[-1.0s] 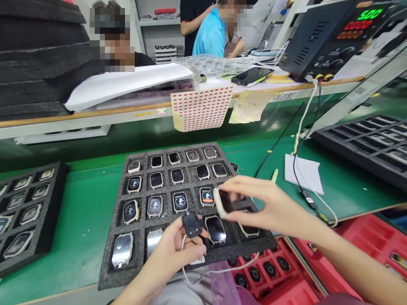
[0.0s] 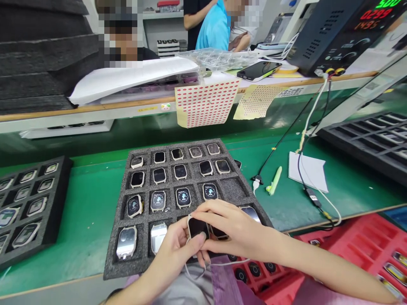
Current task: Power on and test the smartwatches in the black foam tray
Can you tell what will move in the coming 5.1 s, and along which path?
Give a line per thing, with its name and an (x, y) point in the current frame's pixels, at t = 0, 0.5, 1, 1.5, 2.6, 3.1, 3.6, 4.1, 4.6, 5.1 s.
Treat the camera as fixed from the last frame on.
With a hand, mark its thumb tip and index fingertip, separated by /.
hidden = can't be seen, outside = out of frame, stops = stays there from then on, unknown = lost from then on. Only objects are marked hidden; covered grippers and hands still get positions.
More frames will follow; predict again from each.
black charging puck with white cable: hidden hidden (202, 232) (202, 232) hidden hidden hidden (201, 232) (194, 228) (181, 227)
silver smartwatch: (198, 228) (198, 230) (235, 192) (232, 190) stops
silver smartwatch: (251, 215) (251, 215) (251, 215) (253, 223) (202, 235) (203, 235) (202, 237) (248, 221) (248, 219) (249, 217)
silver smartwatch: (219, 231) (219, 231) (219, 231) (219, 231) (219, 231) (219, 231) (219, 231) (219, 231) (216, 227) (191, 233)
left hand: (207, 231)/(210, 229) (208, 232)/(211, 226) (218, 244)/(209, 226) (217, 248)/(209, 224) (213, 240)/(214, 245) (214, 240)/(214, 237) (215, 240)/(214, 234) (218, 250)/(215, 236) (205, 242)/(207, 231) (198, 253)/(202, 223)
right hand: (201, 242)/(191, 220) (202, 246)/(191, 218) (235, 202)/(229, 185) (259, 236)/(249, 219) (207, 245)/(196, 224) (207, 253)/(197, 224) (207, 253)/(198, 223) (248, 236)/(240, 212) (221, 241)/(215, 222) (198, 245)/(188, 219)

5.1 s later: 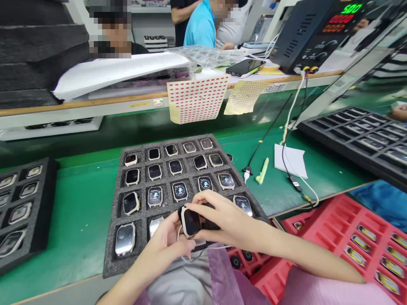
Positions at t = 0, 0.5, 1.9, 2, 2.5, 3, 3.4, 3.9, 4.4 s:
black charging puck with white cable: (181, 217) hidden hidden (187, 224) (165, 218) (161, 223) hidden hidden hidden
silver smartwatch: (191, 222) (187, 223) (195, 227) (200, 228) (210, 214) (218, 203) stops
purple smartwatch: (182, 215) (182, 215) (182, 215) (182, 215) (185, 224) (171, 228) (165, 221) (167, 224) (168, 225)
left hand: (199, 239)/(200, 212) (196, 223)/(195, 226) (204, 233)/(205, 223) (204, 238)/(202, 223) (174, 228)/(176, 218) (182, 247)/(180, 219) (174, 222)/(176, 216) (173, 224)/(175, 219) (176, 228)/(177, 217)
right hand: (198, 232)/(187, 209) (191, 231)/(181, 212) (199, 235)/(190, 215) (206, 232)/(196, 210) (198, 228)/(187, 218) (181, 229)/(168, 217) (170, 224)/(158, 217) (170, 230)/(159, 215) (173, 231)/(161, 217)

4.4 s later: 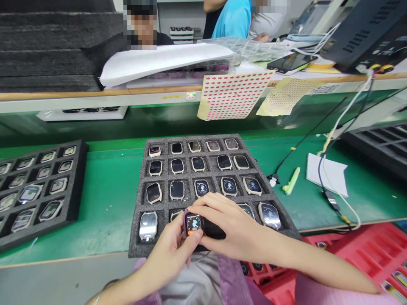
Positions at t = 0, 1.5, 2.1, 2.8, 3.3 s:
black charging puck with white cable: hidden hidden hidden (156, 222) (107, 228)
left hand: (204, 228)/(202, 217) (170, 221)/(173, 217) (171, 224)/(177, 214) (174, 236)/(173, 214) (119, 236)/(121, 217)
right hand: (200, 231)/(189, 215) (164, 229)/(156, 217) (167, 233)/(161, 222) (171, 229)/(160, 215) (155, 231)/(148, 221)

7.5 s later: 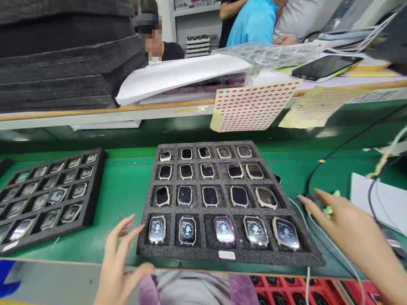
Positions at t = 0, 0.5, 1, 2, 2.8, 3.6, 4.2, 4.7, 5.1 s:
silver smartwatch: (187, 230) (184, 232) (192, 202) (196, 202) (197, 212) (196, 213) (197, 214) (201, 214) (200, 207)
silver smartwatch: (157, 229) (161, 230) (163, 205) (175, 212) (176, 219) (172, 217) (173, 219) (173, 220) (175, 214)
left hand: (152, 250)/(144, 222) (165, 232)/(163, 220) (162, 201)/(171, 202) (184, 214)/(182, 200) (180, 223)/(183, 208) (179, 220)/(180, 208) (179, 221)/(180, 209) (190, 221)/(182, 212) (176, 216)/(180, 198)
right hand: (306, 198)/(302, 198) (184, 239)/(189, 232) (190, 222)/(199, 206) (196, 197)/(185, 186) (193, 216)/(182, 198) (193, 216)/(183, 198) (193, 218)/(183, 200) (201, 224)/(188, 203) (200, 207)/(188, 191)

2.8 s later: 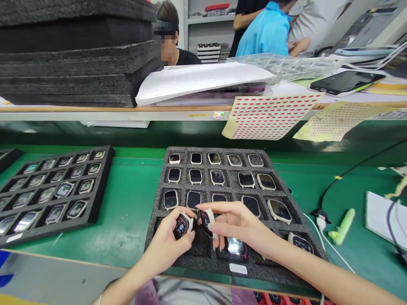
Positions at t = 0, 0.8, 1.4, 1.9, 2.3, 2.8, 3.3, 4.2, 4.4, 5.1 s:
purple smartwatch: (235, 247) (235, 247) (235, 247) (235, 247) (235, 247) (235, 247) (235, 247) (228, 254) (235, 229) (223, 203)
silver smartwatch: (207, 221) (207, 221) (208, 223) (213, 224) (211, 216) (210, 220) (208, 222) (198, 242) stops
silver smartwatch: (182, 225) (178, 223) (179, 225) (180, 227) (183, 220) (184, 225) (179, 222) (181, 223) (185, 212) (195, 210)
left hand: (190, 231)/(193, 215) (189, 228)/(190, 215) (189, 229)/(190, 216) (202, 231)/(192, 220) (188, 223)/(191, 205) (184, 226)/(190, 204) (183, 222)/(183, 203) (204, 226)/(193, 212) (209, 218)/(199, 205) (204, 214)/(209, 198)
right hand: (208, 226)/(195, 205) (208, 226)/(195, 205) (208, 229)/(195, 208) (218, 235)/(201, 212) (216, 217)/(201, 198) (212, 218)/(200, 199) (207, 230)/(197, 204) (236, 268)/(229, 253) (234, 251)/(236, 238) (228, 201)/(213, 183)

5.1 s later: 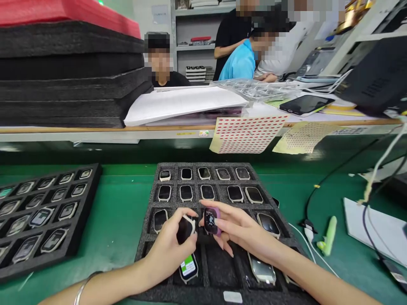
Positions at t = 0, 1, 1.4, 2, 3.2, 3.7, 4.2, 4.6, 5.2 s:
purple smartwatch: (212, 220) (219, 233) (220, 236) (218, 233) (215, 225) (217, 228) (217, 233) (219, 264) (215, 263)
right hand: (214, 218)/(201, 199) (224, 239)/(204, 214) (225, 242)/(204, 217) (221, 236)/(202, 212) (218, 226)/(203, 205) (216, 223)/(205, 207) (217, 254)/(204, 213) (224, 269)/(206, 251) (224, 260)/(214, 251)

